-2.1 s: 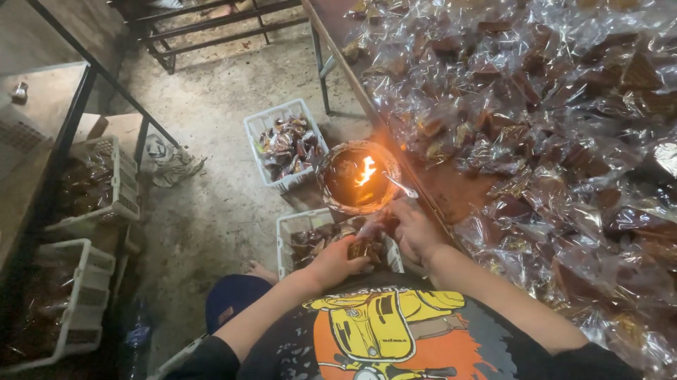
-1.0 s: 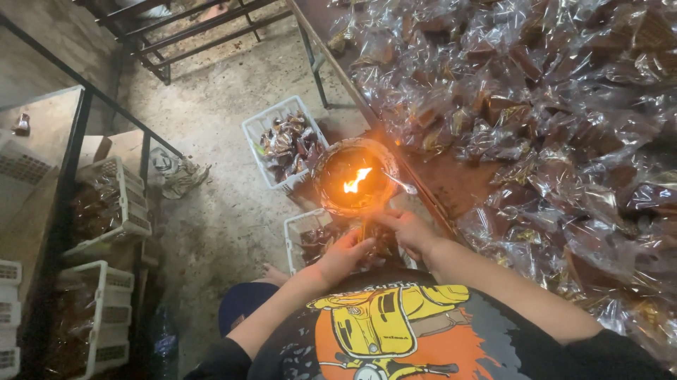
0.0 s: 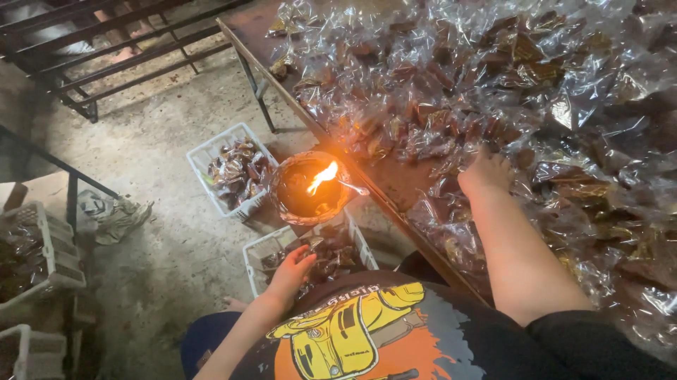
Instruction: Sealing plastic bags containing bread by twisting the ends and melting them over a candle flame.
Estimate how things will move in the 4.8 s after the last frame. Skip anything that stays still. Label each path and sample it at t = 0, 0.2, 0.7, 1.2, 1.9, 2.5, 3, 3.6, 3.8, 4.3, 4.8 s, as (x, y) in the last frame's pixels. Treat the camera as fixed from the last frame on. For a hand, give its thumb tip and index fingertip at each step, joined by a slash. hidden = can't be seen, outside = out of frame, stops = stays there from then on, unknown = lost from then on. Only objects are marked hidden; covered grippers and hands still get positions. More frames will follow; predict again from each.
bread in clear plastic bag: hidden hidden (483, 143) (495, 148) (311, 244) (318, 240) (320, 261) (319, 253) (329, 246) (335, 239) (326, 229)
left hand: (315, 255)/(306, 247) (318, 258)/(311, 249) (313, 261)/(306, 252) (312, 258)/(305, 249) (315, 256)/(307, 239) (320, 253)/(313, 239) (308, 250)/(310, 248) (304, 242)/(303, 243) (344, 260)/(334, 235) (348, 251)/(346, 242) (334, 228)/(338, 230)
right hand: (460, 173)/(484, 148) (451, 167)/(483, 147) (469, 150)/(497, 131) (485, 140)/(516, 137) (325, 227)/(324, 230) (332, 226)/(327, 232) (326, 239)/(317, 232) (329, 238)/(335, 237) (331, 232)/(333, 237) (356, 192)/(349, 196) (348, 199)/(346, 206)

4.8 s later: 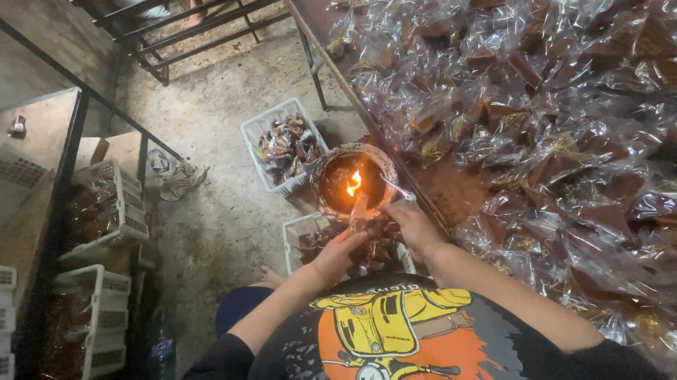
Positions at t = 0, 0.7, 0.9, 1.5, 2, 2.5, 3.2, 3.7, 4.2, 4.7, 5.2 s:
bread in clear plastic bag: (361, 230) (347, 248) hidden hidden hidden hidden hidden hidden hidden hidden hidden
bread in clear plastic bag: hidden hidden hidden (423, 180) (351, 240) (354, 248) (352, 260) (362, 260) (364, 252) (357, 241) (367, 239)
left hand: (369, 232)/(374, 232) (342, 245)/(326, 241) (342, 248)/(331, 240) (320, 231)/(345, 226) (340, 244)/(332, 226) (337, 234)/(339, 227) (344, 244)/(342, 230) (347, 246)/(345, 251) (378, 270)/(363, 255) (363, 225)/(374, 238) (372, 239)/(376, 242)
right hand: (389, 202)/(386, 207) (377, 219)/(380, 215) (469, 159)/(504, 135) (410, 195)/(412, 181) (369, 233)/(371, 227) (366, 242)/(369, 236) (356, 244)/(348, 238) (366, 230)/(362, 220) (394, 210)/(392, 211) (392, 205)/(389, 199) (376, 219)/(372, 218)

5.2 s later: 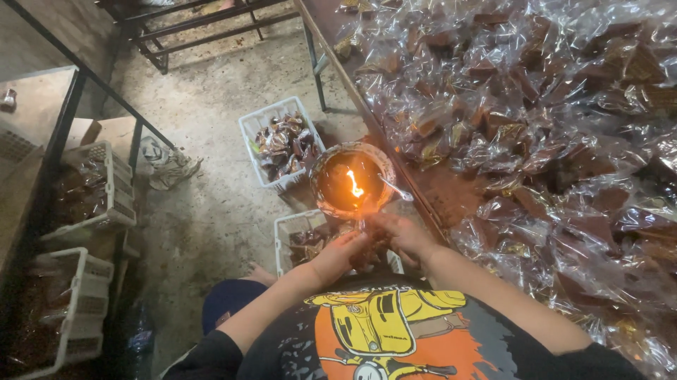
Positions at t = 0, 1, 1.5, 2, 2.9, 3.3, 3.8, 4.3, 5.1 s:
bread in clear plastic bag: hidden hidden hidden hidden (568, 165) (561, 167) (392, 175) (338, 233) (347, 249)
left hand: (370, 235)/(373, 238) (274, 257)/(266, 253) unknown
right hand: (375, 215)/(371, 215) (368, 233)/(368, 234) (363, 245)/(355, 244) (359, 268)/(352, 262) (543, 176)/(577, 147) (545, 166)/(563, 156) (380, 196)/(386, 197) (373, 212)/(372, 221) (352, 227)/(357, 204)

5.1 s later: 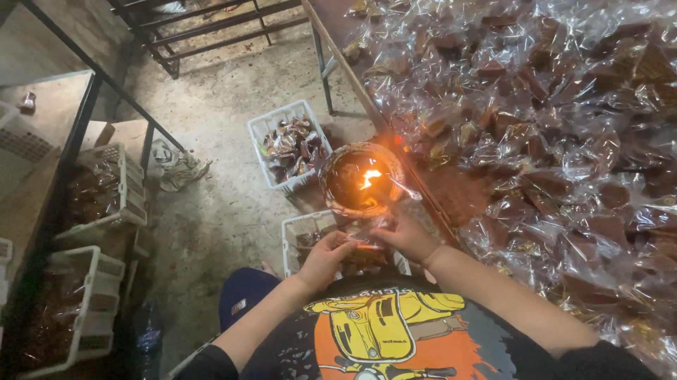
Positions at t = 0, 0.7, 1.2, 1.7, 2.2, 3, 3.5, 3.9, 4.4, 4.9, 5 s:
bread in clear plastic bag: (362, 247) (367, 239) (362, 228) (373, 236) (356, 244) hidden hidden hidden hidden hidden hidden
bread in clear plastic bag: hidden hidden hidden hidden hidden (412, 182) (347, 235) (354, 237) (355, 252) (354, 248) (354, 247)
left hand: (356, 242)/(354, 240) (384, 262)/(374, 243) (365, 223)/(373, 228) (375, 253)/(369, 232) (353, 244)/(337, 233) (354, 242)/(346, 216) (346, 240)/(342, 231) (349, 239)/(352, 229) (346, 239)/(344, 244) (345, 239)/(342, 240) (344, 239)/(341, 234)
right hand: (367, 225)/(371, 202) (392, 198)/(388, 197) (408, 194)/(400, 199) (379, 214)/(377, 219) (393, 208)/(395, 206) (401, 207)/(407, 196) (369, 227)/(375, 230) (366, 233)/(368, 229) (362, 232)/(359, 229) (365, 233)/(369, 231) (368, 233)/(375, 239)

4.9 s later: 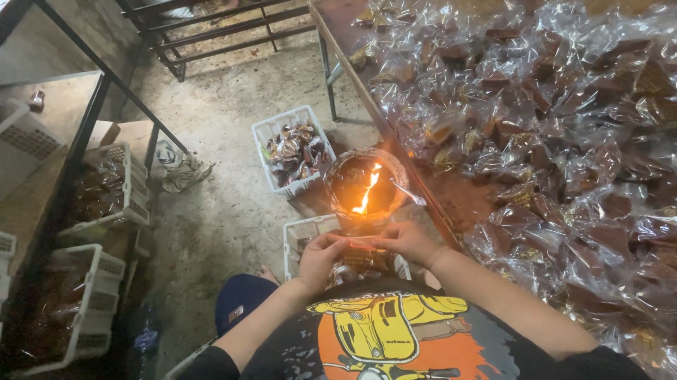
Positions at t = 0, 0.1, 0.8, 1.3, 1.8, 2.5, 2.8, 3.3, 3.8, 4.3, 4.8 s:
bread in clear plastic bag: (359, 251) (358, 250) (375, 245) (368, 235) (363, 239) hidden hidden hidden hidden hidden hidden
bread in clear plastic bag: hidden hidden hidden hidden hidden (526, 156) (522, 169) (371, 237) (366, 243) (358, 246) (354, 242)
left hand: (350, 241)/(346, 243) (348, 242)/(346, 237) (385, 253)/(380, 253) (371, 225)/(380, 235) (366, 245)/(357, 226) (352, 253)/(347, 247) (351, 250)/(350, 243) (366, 251)/(359, 224) (359, 247)/(355, 231) (347, 240)/(353, 238) (351, 248)/(338, 223)
right hand: (370, 236)/(374, 234) (373, 236)/(379, 242) (400, 201)/(397, 206) (400, 205)/(395, 207) (375, 237)/(376, 246) (494, 182)/(503, 168) (533, 160)/(534, 163) (395, 210)/(394, 212) (369, 231)/(377, 227) (367, 234)/(369, 231) (364, 245)/(366, 243)

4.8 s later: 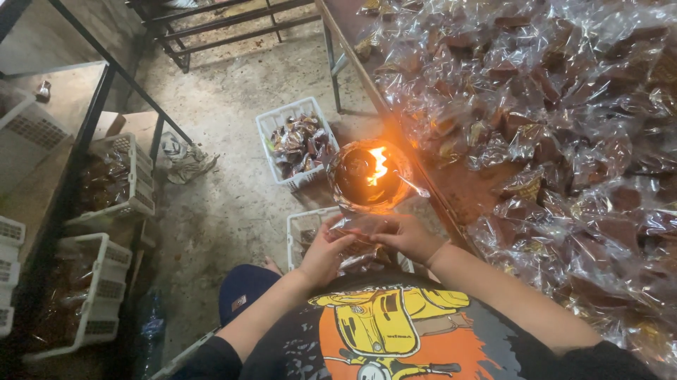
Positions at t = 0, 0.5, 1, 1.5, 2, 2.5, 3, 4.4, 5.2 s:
bread in clear plastic bag: (358, 232) (363, 247) (362, 235) (378, 239) (369, 224) (364, 223) hidden hidden hidden
bread in clear plastic bag: hidden hidden hidden hidden hidden hidden (464, 181) (367, 238) (383, 235)
left hand: (354, 238)/(341, 213) (353, 236)/(350, 235) (350, 229)/(345, 218) (392, 254)/(386, 238) (371, 212)/(381, 224) (368, 237)/(353, 213) (351, 239)/(338, 233) (366, 239)/(360, 232) (391, 252)/(388, 235)
right hand: (368, 236)/(370, 233) (383, 215)/(384, 191) (376, 222)/(382, 232) (383, 214)/(384, 210) (408, 196)/(403, 199) (376, 219)/(377, 224) (467, 183)/(470, 173) (374, 236)/(372, 226) (385, 209)/(384, 212)

